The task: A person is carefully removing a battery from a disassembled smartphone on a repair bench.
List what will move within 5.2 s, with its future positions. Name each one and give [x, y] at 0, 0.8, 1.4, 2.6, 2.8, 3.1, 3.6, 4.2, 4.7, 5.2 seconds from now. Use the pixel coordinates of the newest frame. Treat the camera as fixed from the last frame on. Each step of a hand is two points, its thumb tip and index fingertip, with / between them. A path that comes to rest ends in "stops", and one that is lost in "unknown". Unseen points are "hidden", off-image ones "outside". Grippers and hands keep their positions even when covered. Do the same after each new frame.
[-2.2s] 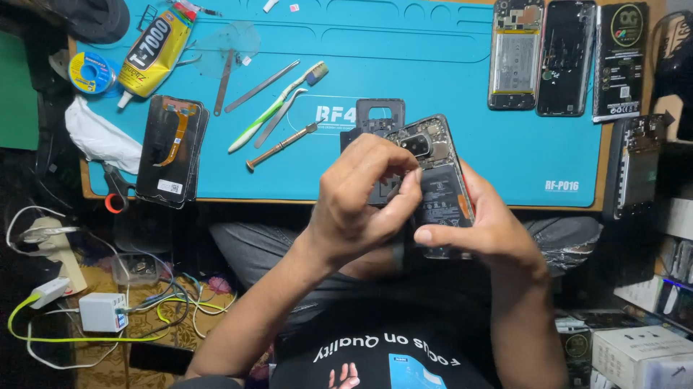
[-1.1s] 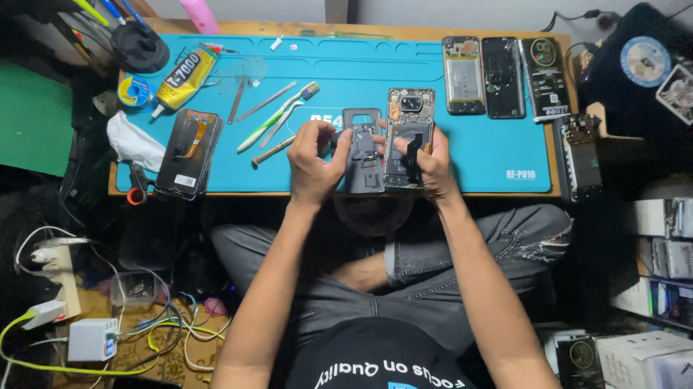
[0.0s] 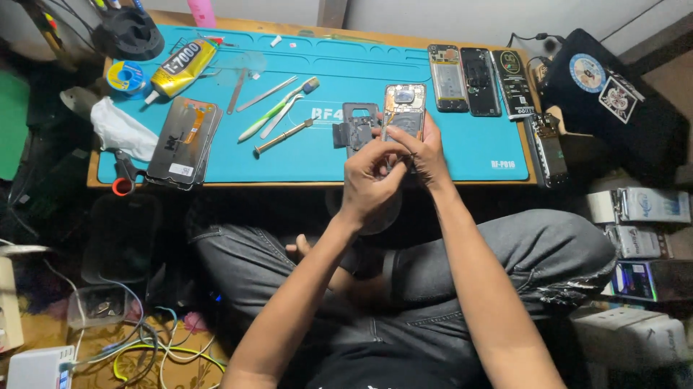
curved metal tweezers: [279, 118] [279, 118] [279, 118] [316, 99] [337, 114] [348, 114] [347, 114] [387, 119] [389, 126] [387, 126]
left hand: [405, 162]/[411, 156] [396, 170]/[407, 158] [352, 147]/[355, 134] [330, 90]/[325, 72] [353, 97]/[353, 79] [356, 104]/[359, 88] [357, 101]/[356, 90] [397, 106]/[399, 95] [398, 113]/[401, 103] [398, 114]/[398, 107]
right hand: [387, 126]/[397, 111] [387, 124]/[396, 112] [396, 127]/[402, 113] [412, 121]/[404, 85] [410, 117]/[402, 82] [405, 117]/[401, 79] [405, 119]/[403, 76] [400, 136]/[402, 88] [399, 136]/[400, 91] [404, 122]/[402, 91]

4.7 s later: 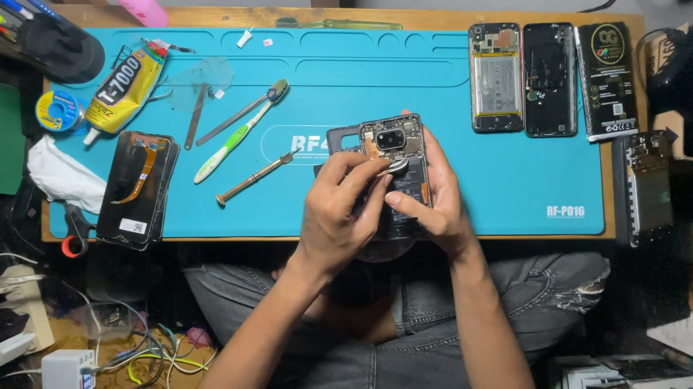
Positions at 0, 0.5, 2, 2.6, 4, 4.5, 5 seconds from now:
right hand: [391, 200]/[405, 118] [402, 175]/[408, 118] stops

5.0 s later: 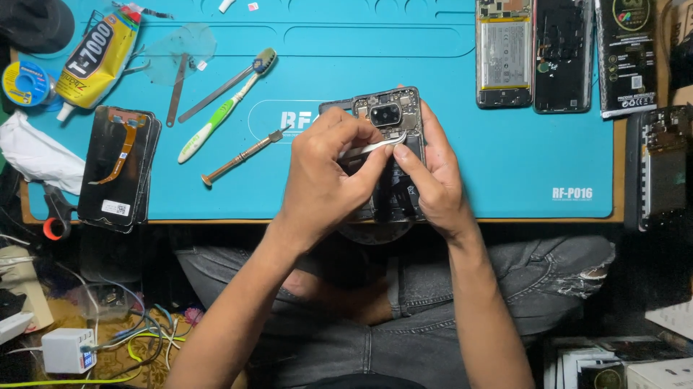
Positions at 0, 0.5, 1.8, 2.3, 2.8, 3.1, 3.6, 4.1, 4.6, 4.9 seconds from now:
opened smartphone with black battery: [394, 156] [395, 156] [408, 156] [441, 145] [390, 158] [411, 127] [414, 130] [411, 129] [414, 118] [420, 95]
curved metal tweezers: [375, 146] [380, 145] [251, 117] stops
left hand: [387, 150]/[379, 147] [389, 144]/[383, 144] [386, 151]/[387, 134] [357, 186]/[328, 129] [348, 140]/[361, 70] [329, 124]/[309, 73] [376, 180]/[381, 154] [377, 179]/[384, 145] [365, 190]/[382, 162] [349, 165]/[360, 139]
right hand: [400, 146]/[406, 90] [400, 147]/[406, 94] [438, 140]/[419, 80] [469, 166]/[466, 85] [452, 134]/[374, 122] [455, 139]/[394, 104] [430, 163]/[426, 92] [425, 172]/[423, 92] [420, 166]/[413, 83] [397, 119]/[396, 66]

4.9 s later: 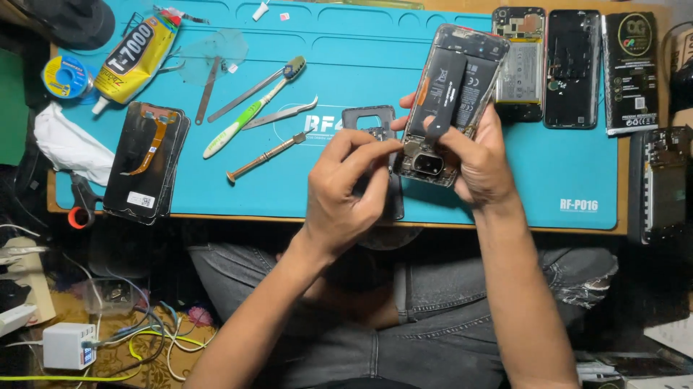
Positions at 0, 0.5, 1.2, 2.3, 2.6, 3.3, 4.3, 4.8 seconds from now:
opened smartphone with black battery: [452, 106] [440, 99] [439, 111] [438, 109] [438, 112] [436, 114] stops
left hand: [382, 168]/[397, 144] [392, 152]/[393, 133] [399, 171]/[411, 146] [395, 151]/[396, 140] [405, 152]/[407, 138] [406, 155]/[409, 144] [402, 155]/[400, 145] [400, 154]/[402, 144]
right hand: [429, 127]/[430, 78] [483, 57]/[406, 50] [465, 61]/[402, 76] [433, 82]/[403, 62] [427, 89]/[402, 65] [419, 96]/[398, 68] stops

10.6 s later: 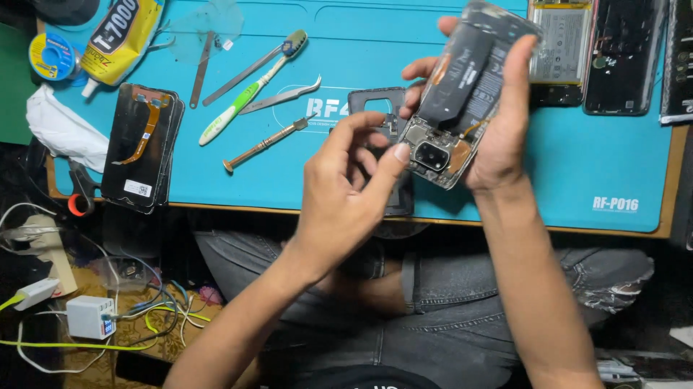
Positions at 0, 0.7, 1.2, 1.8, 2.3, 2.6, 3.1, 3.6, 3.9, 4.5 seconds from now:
opened smartphone with black battery: [468, 95] [443, 183] [445, 166] [451, 156] [455, 154] stops
left hand: [403, 158]/[386, 119] [435, 170]/[447, 95] [447, 208]/[439, 163] [439, 160]/[441, 139] [453, 142]/[458, 125] [455, 132]/[460, 128] [461, 139]/[467, 128] [445, 137]/[460, 123] [444, 138]/[460, 124] [460, 138]/[467, 112]
right hand: [535, 50]/[442, 21] [481, 172]/[425, 148] [459, 194]/[439, 178] [439, 221]/[441, 158] [438, 227]/[445, 129] [433, 224]/[443, 127] [423, 223]/[436, 131] [422, 223]/[438, 130] [419, 224]/[440, 129] [424, 219]/[434, 123]

